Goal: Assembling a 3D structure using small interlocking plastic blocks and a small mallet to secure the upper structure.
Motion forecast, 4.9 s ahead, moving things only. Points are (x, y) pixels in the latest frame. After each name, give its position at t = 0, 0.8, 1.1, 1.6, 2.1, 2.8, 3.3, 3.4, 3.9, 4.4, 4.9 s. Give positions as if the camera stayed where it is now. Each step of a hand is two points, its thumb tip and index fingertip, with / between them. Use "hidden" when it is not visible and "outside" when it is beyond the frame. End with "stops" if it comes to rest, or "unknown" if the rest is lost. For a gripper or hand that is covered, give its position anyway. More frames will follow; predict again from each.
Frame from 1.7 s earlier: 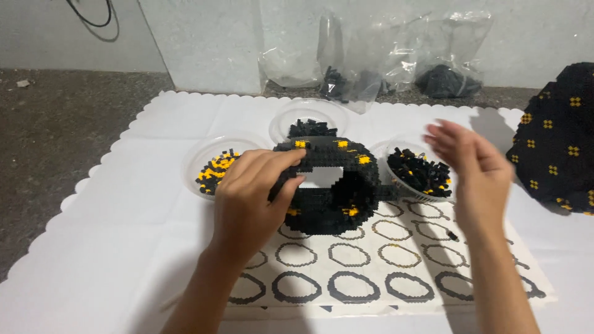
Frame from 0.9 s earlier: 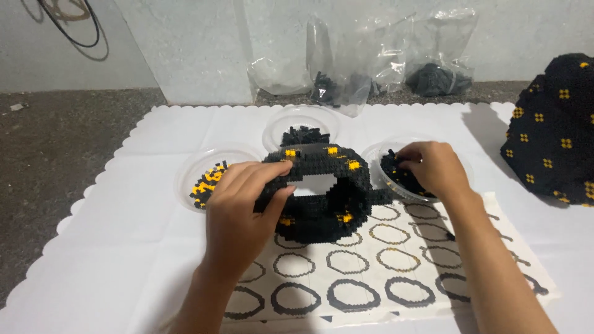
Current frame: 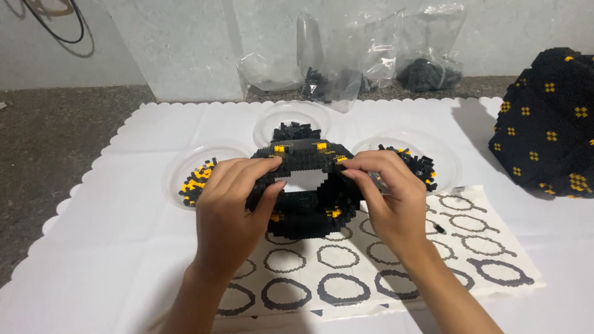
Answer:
tiny black block: (339, 168) (335, 168) (335, 169) (335, 171) (329, 174) (330, 174) (326, 175) stops
left hand: (280, 178)/(278, 164) (282, 177)/(280, 167) (283, 178)/(281, 167) (286, 180)/(284, 167) (295, 185)/(302, 164) stops
right hand: (351, 169)/(347, 168) (342, 175)/(343, 167) (342, 175)/(343, 168) (341, 176)/(342, 169) (337, 177)/(335, 170) (333, 175)/(338, 177) (331, 175)/(336, 180) (332, 174)/(337, 179) stops

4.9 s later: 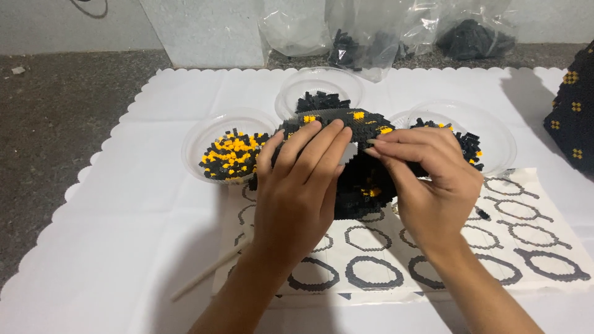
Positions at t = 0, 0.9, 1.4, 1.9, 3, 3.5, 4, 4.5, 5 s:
small white mallet: (217, 266) (217, 266) (217, 266) (217, 266) (254, 255) (359, 189) (349, 178) stops
left hand: (336, 161)/(348, 134) (338, 163)/(346, 133) (337, 164)/(346, 133) (330, 160)/(345, 131) (232, 283)/(243, 258) (344, 210)/(345, 186) (330, 193)/(336, 173) (329, 201)/(334, 176) (332, 199)/(333, 178)
right hand: (377, 145)/(378, 150) (368, 146)/(378, 141) (365, 146)/(389, 140) (364, 145)/(383, 129) (369, 153)/(366, 106) (370, 152)/(366, 126) (377, 151)/(367, 129) (376, 151)/(368, 127) (374, 151)/(369, 122)

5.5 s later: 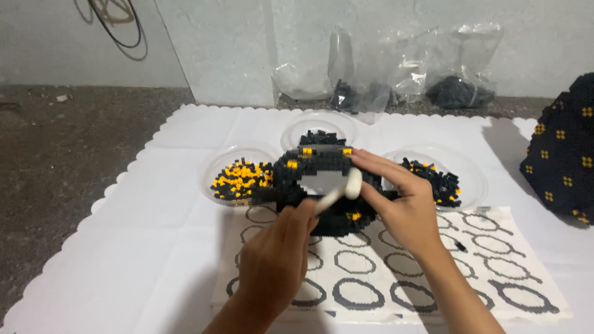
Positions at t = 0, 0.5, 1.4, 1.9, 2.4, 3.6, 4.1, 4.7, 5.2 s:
small white mallet: (322, 205) (326, 200) (200, 266) (196, 256) stops
left hand: (314, 222)/(313, 208) (315, 217)/(315, 204) (195, 274)/(197, 258) (337, 208)/(345, 183) (343, 202)/(352, 195) (309, 176)/(301, 145) (303, 176)/(300, 151) (308, 177)/(303, 154) (307, 178)/(303, 157)
right hand: (360, 184)/(351, 160) (358, 183)/(353, 159) (350, 180)/(371, 148) (361, 186)/(366, 155) (362, 200)/(364, 185) (355, 177)/(373, 150) (356, 177)/(371, 156) (357, 179)/(372, 158) (358, 177)/(373, 163)

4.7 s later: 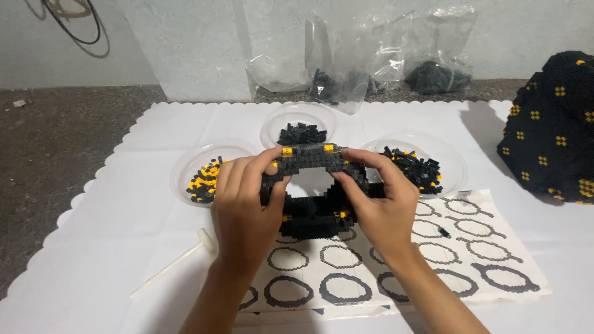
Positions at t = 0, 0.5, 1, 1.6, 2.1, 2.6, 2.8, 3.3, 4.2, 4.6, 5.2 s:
left hand: (286, 174)/(279, 150) (285, 175)/(279, 153) (289, 172)/(278, 152) (289, 172)/(278, 152) (280, 174)/(274, 150) (279, 175)/(271, 148) (281, 175)/(268, 147) (284, 172)/(280, 151) (274, 175)/(282, 154) stops
right hand: (337, 173)/(351, 151) (338, 171)/(352, 156) (345, 166)/(350, 156) (347, 168)/(352, 157) (344, 173)/(365, 143) (346, 173)/(363, 145) (347, 172)/(362, 146) (345, 173)/(358, 148) (344, 170)/(355, 150) (379, 150)/(386, 135) (406, 180)/(398, 173)

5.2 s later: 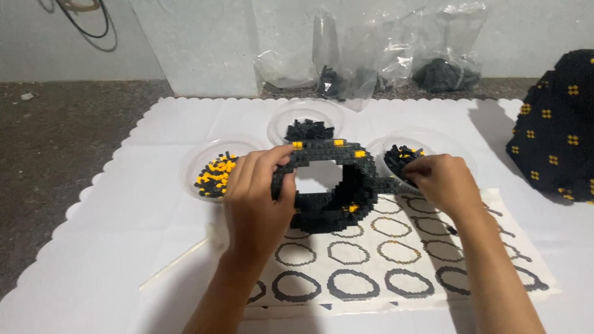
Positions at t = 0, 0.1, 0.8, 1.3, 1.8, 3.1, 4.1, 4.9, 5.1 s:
tiny black block: hidden hidden hidden hidden hidden hidden (409, 154) (370, 142) (369, 144)
right hand: (414, 177)/(406, 169) (409, 175)/(404, 166) (407, 152)/(410, 140) (402, 163)/(393, 141) (422, 158)/(411, 132) (402, 161)/(399, 150) (419, 158)/(412, 149) (374, 147)/(377, 139) (370, 147)/(372, 136)

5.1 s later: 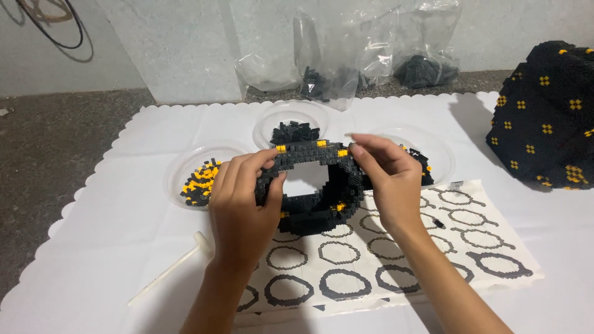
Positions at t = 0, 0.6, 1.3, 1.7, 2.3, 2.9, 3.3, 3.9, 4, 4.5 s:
left hand: (280, 171)/(277, 152) (280, 172)/(276, 151) (276, 174)/(273, 153) (279, 175)/(270, 151) (285, 173)/(279, 153) (335, 201)/(339, 194) (349, 202)/(338, 184) (327, 187)/(320, 173) (326, 187)/(320, 174) (329, 190)/(318, 179)
right hand: (353, 148)/(354, 136) (351, 149)/(351, 140) (352, 150)/(351, 142) (352, 149)/(351, 142) (354, 149)/(353, 142) (357, 154)/(354, 148) stops

